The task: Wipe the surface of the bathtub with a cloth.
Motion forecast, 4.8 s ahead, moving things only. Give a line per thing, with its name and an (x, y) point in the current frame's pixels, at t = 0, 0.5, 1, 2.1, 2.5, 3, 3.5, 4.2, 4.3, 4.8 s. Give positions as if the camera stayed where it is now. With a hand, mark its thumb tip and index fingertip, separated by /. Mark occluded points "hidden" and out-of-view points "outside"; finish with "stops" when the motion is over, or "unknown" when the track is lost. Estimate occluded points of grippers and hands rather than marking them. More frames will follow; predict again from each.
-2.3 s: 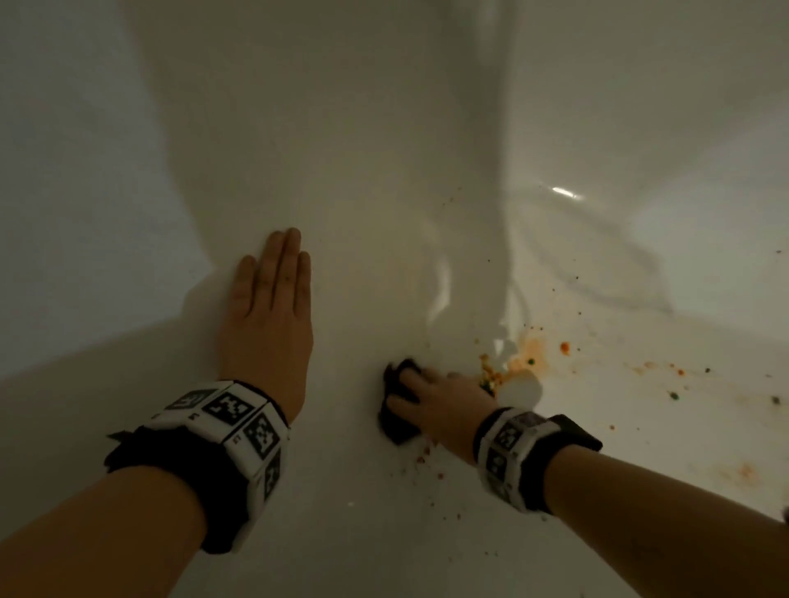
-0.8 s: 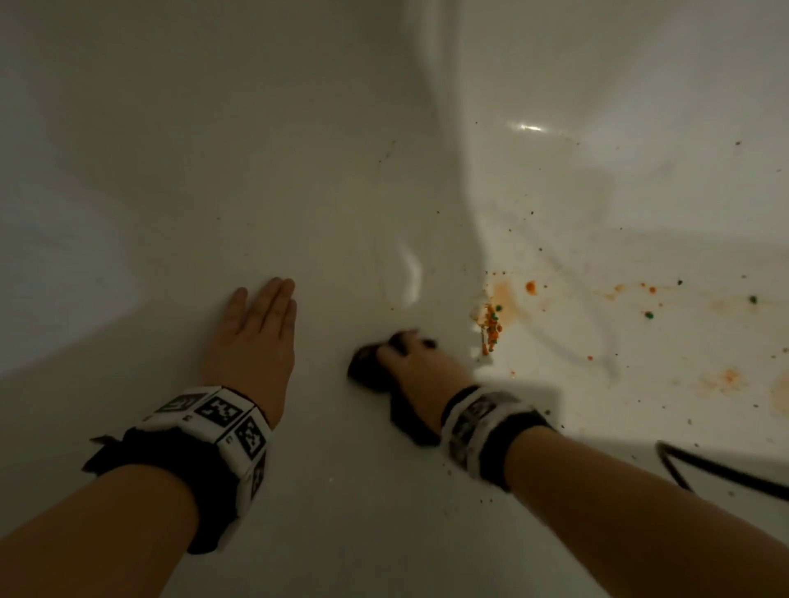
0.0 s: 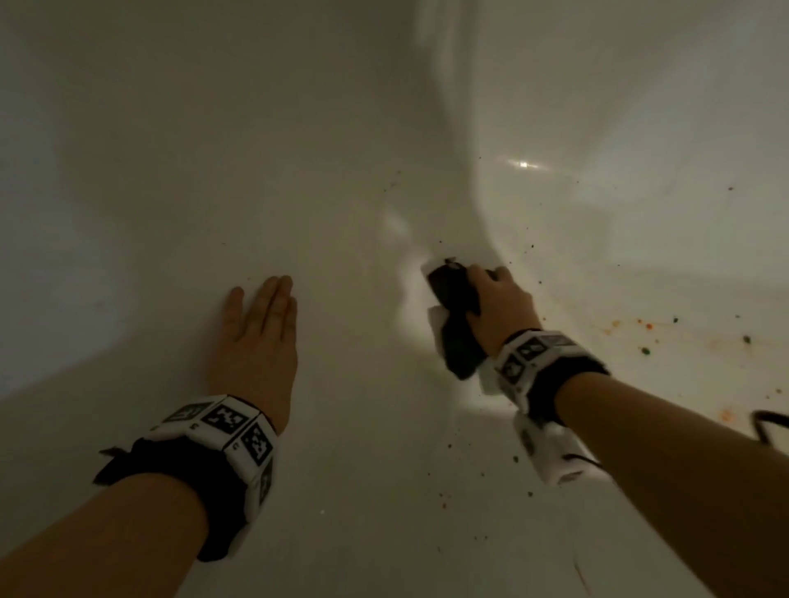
black cloth: (459, 311) (377, 109) (456, 335) (502, 74) (467, 182) (489, 202) (554, 400) (516, 416) (468, 440) (439, 457)
left hand: (276, 358)/(290, 285) (344, 372)/(344, 307) (354, 386)/(348, 308) (408, 339)/(414, 286) (405, 335)/(414, 288) (409, 341)/(414, 290) (404, 344)/(414, 289) (363, 366)/(386, 312) stops
right hand: (449, 301)/(454, 278) (411, 148)/(381, 106) (457, 332)/(428, 318) (518, 93)/(494, 72) (494, 207)/(471, 182) (498, 227)/(477, 197) (629, 422)/(572, 408) (578, 486)/(521, 455) (547, 496)/(482, 461) (440, 493)/(422, 450)

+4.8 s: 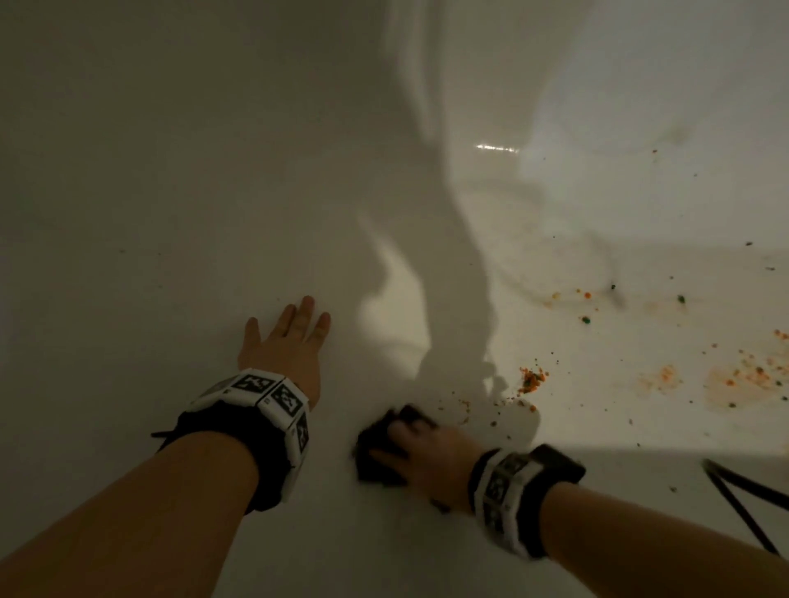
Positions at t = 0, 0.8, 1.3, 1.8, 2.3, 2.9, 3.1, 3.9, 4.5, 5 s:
black cloth: (390, 446) (402, 476) (549, 345) outside hidden outside outside (673, 579) (612, 554) (593, 445)
left hand: (303, 366)/(324, 309) (319, 404)/(348, 343) (383, 396)/(386, 334) (709, 457)/(589, 387) unknown
right hand: (391, 482)/(374, 441) (421, 511)/(390, 459) (565, 345)/(559, 267) outside unknown

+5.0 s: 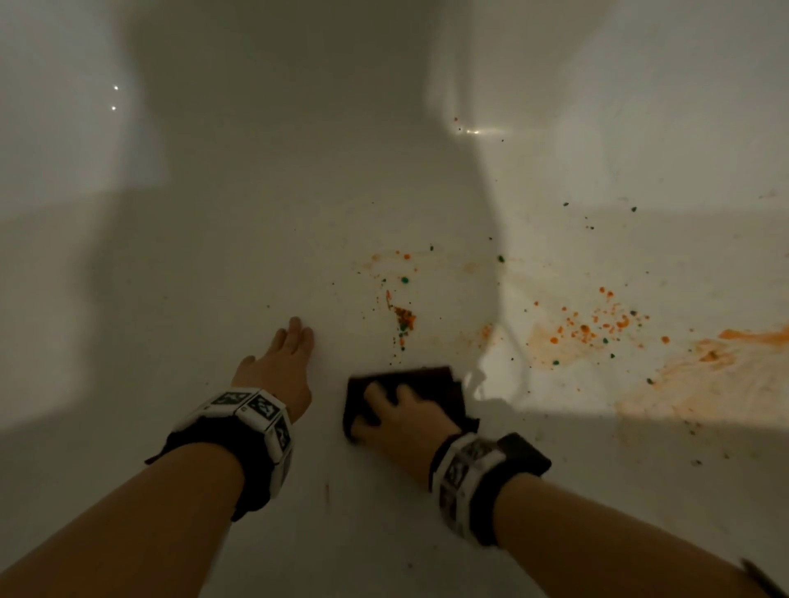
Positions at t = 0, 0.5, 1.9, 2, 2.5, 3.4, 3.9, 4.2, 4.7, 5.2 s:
black cloth: (404, 399) (310, 511) (439, 285) (387, 231) (286, 148) (250, 140) (292, 248) (389, 100) (441, 244) (292, 321)
left hand: (290, 377)/(308, 322) (254, 355)/(277, 299) (284, 368)/(237, 286) (283, 369)/(237, 287) (281, 365)/(236, 285) (278, 365)/(233, 283) (283, 362)/(234, 281) (283, 367)/(233, 284) (280, 364)/(232, 283) (282, 359)/(236, 281)
right hand: (386, 448)/(350, 422) (281, 513)/(273, 472) (441, 276)/(438, 240) (384, 218)/(383, 192) (300, 216)/(262, 186) (233, 123)/(227, 96) (316, 249)/(321, 257) (420, 117)/(401, 94) (466, 262)/(426, 226) (303, 359)/(284, 306)

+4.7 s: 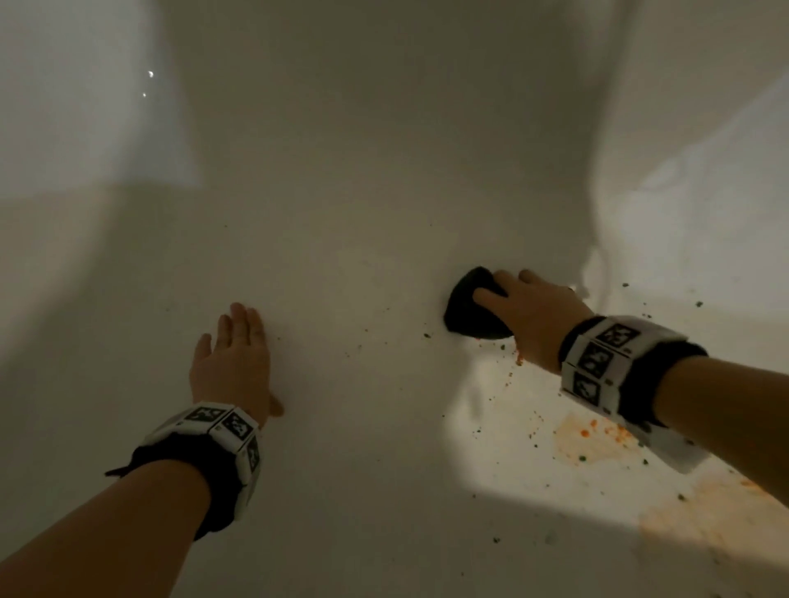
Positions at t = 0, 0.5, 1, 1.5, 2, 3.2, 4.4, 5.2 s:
black cloth: (481, 306) (304, 365) (531, 319) (489, 323) (412, 476) (496, 414) (590, 595) (619, 379)
left hand: (282, 405)/(244, 306) (285, 399)/(249, 305) (288, 405)/(247, 307) (371, 390)/(354, 294) (367, 377)/(414, 309) (369, 372)/(413, 311) (458, 400)/(485, 339) (485, 342)/(507, 284)
right hand: (505, 332)/(467, 282) (309, 413)/(297, 346) (522, 333)/(544, 292) (487, 342)/(493, 292) (426, 493)/(406, 439) (520, 431)/(496, 391) outside/(569, 564) (613, 401)/(614, 358)

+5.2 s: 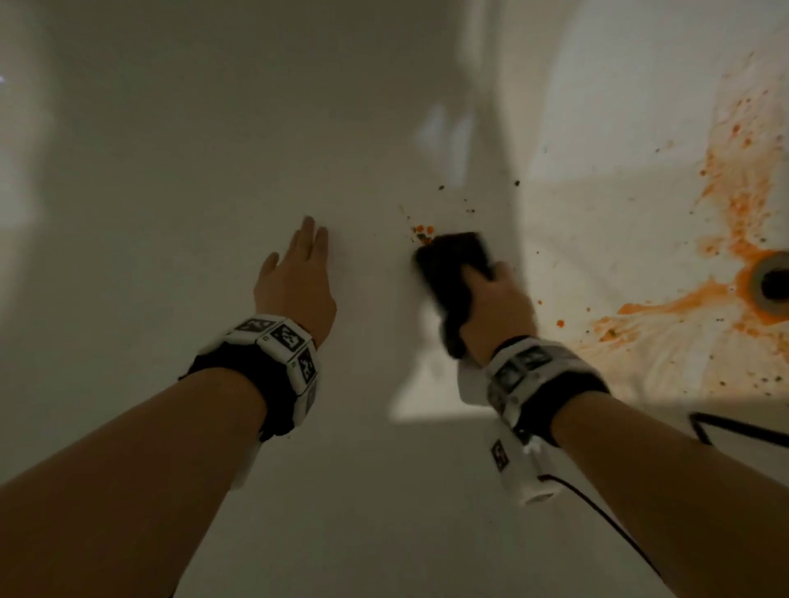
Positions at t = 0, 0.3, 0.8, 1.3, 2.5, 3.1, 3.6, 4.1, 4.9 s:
black cloth: (454, 281) (466, 271) (512, 207) (397, 200) hidden hidden hidden hidden hidden
left hand: (311, 286)/(321, 224) (319, 299)/(328, 240) (313, 303)/(328, 242) (401, 309)/(351, 223) unknown
right hand: (449, 303)/(449, 263) (474, 292)/(474, 244) (474, 215)/(506, 194) (405, 215)/(402, 175) unknown

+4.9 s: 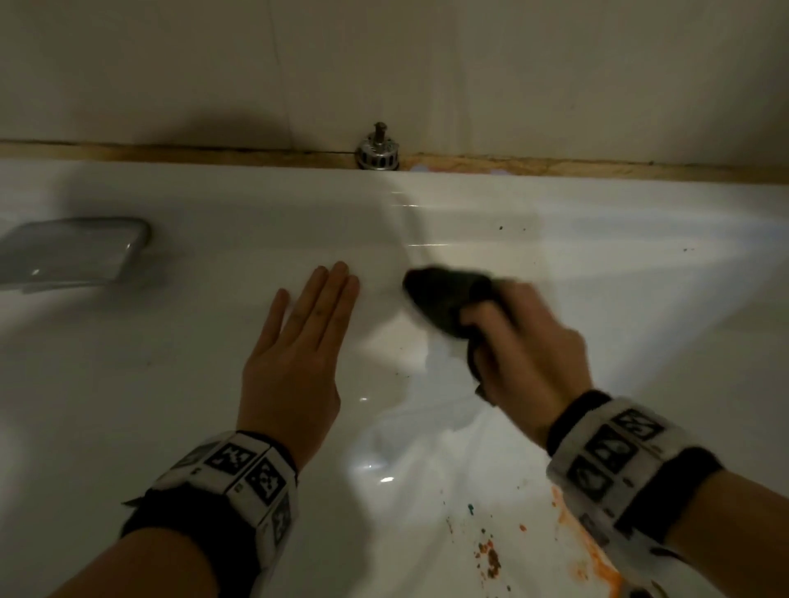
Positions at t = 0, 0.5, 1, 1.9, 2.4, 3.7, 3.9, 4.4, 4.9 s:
black cloth: (456, 306) (504, 227) (458, 271) (416, 396) (412, 354) (402, 561) (414, 478) outside outside
left hand: (300, 374)/(343, 285) (302, 369)/(342, 284) (299, 357)/(342, 278) (310, 362)/(341, 277) (316, 359)/(342, 278) (346, 439)/(359, 367) (356, 521)/(351, 446) outside/(367, 577) outside
right hand: (476, 353)/(458, 315) (503, 288)/(489, 231) (501, 305)/(459, 292) (447, 426)/(393, 401) (450, 389)/(414, 363) outside/(386, 572) (463, 544)/(411, 501) outside outside/(410, 583)

